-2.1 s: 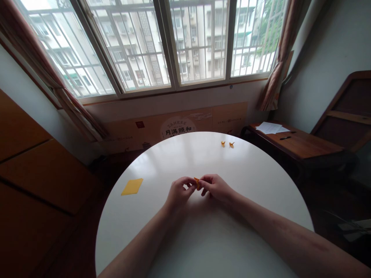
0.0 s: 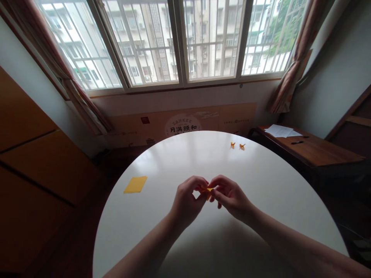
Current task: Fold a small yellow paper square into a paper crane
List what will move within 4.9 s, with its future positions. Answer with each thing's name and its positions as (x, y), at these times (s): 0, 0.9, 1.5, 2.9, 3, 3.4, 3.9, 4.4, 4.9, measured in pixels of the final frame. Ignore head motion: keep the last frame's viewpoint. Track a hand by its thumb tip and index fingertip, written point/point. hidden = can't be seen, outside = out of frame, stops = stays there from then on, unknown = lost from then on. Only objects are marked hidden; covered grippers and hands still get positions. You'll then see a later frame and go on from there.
left hand: (208, 191)/(207, 191) (208, 192)/(205, 188) (211, 189)/(209, 181) (206, 187)/(210, 181) (209, 187)/(210, 181) (209, 185)/(206, 185) (206, 188)/(208, 184) stops
right hand: (209, 192)/(210, 190) (215, 193)/(215, 189) (214, 184)/(216, 184) (212, 186)/(215, 186) (212, 186)/(215, 186) (211, 187)/(213, 185) (213, 192)/(215, 183) (213, 190)/(216, 184) (213, 186)/(216, 185)

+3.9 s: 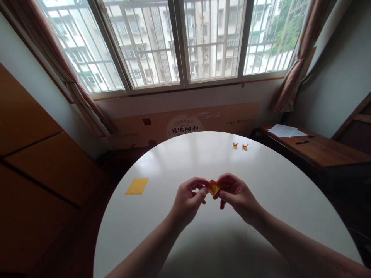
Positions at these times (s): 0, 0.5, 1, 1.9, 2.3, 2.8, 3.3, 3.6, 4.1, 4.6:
left hand: (208, 190)/(211, 186) (211, 191)/(211, 184) (212, 190)/(211, 185) (215, 192)/(215, 189) (214, 192)/(213, 190) (216, 189)/(212, 187) (215, 189)/(209, 189) (214, 188)/(207, 185) (206, 184)/(202, 187) (209, 191)/(210, 181)
right hand: (215, 194)/(217, 185) (216, 192)/(218, 186) (216, 188)/(219, 187) (214, 187)/(221, 189) (214, 188)/(220, 190) (213, 187)/(215, 192) (216, 181)/(214, 188) (214, 184)/(213, 187) (211, 187)/(209, 181) (209, 191)/(213, 181)

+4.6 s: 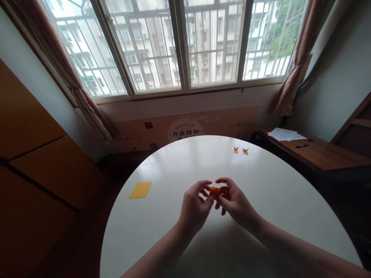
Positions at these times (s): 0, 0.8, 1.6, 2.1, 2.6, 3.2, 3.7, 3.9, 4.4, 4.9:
left hand: (212, 195)/(213, 185) (208, 189)/(214, 188) (211, 191)/(214, 186) (207, 185)/(213, 187) (212, 187)/(213, 189) (208, 182)/(211, 185) (209, 183)/(212, 187) (207, 182)/(210, 188) (211, 188)/(213, 187) (211, 190)/(214, 188)
right hand: (213, 195)/(216, 185) (215, 199)/(216, 196) (219, 199)/(217, 194) (218, 198)/(216, 196) stops

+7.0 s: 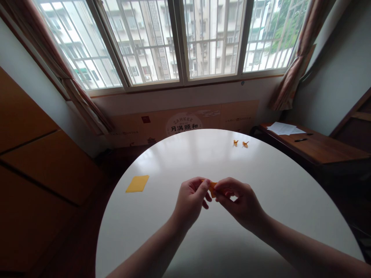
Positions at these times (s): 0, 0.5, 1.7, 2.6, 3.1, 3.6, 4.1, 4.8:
folded yellow paper: (213, 188) (216, 188) (215, 192) (218, 191) (220, 190) (219, 196) (221, 196) (221, 186)
left hand: (213, 179)/(215, 190) (213, 181)/(213, 180) (212, 181)/(208, 177) (211, 183)/(212, 182) (208, 181)/(207, 186) (210, 186)/(210, 198) (200, 176)/(203, 183) (215, 188)/(218, 186)
right hand: (217, 194)/(217, 193) (215, 191)/(216, 178) (212, 190)/(214, 194) (215, 189)/(221, 194) (218, 190)/(225, 193) (216, 194)/(223, 198) (219, 195)/(226, 198) (219, 189)/(216, 181)

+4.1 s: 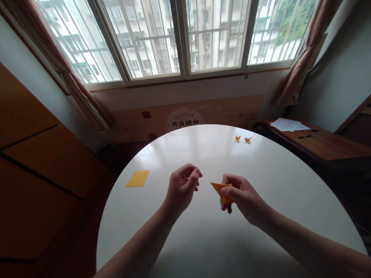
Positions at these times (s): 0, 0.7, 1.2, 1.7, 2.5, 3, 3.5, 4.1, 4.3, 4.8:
folded yellow paper: (222, 192) (222, 182) (223, 184) (215, 192) (216, 189) (220, 192) (221, 190) (225, 191) stops
left hand: (200, 172)/(203, 179) (215, 185)/(218, 182) (213, 184)/(216, 182) (212, 184)/(213, 177) (216, 179)/(215, 180) (217, 181)/(216, 180) (217, 180)/(215, 180) (220, 184)/(220, 182) stops
right hand: (219, 192)/(227, 195) (220, 186)/(217, 177) (219, 192)/(221, 181) (216, 186)/(218, 186) (216, 187)/(218, 185) (220, 185)/(219, 184) (220, 182)/(217, 183) (220, 190)/(221, 185) (221, 191)/(222, 187) (220, 192)/(221, 188)

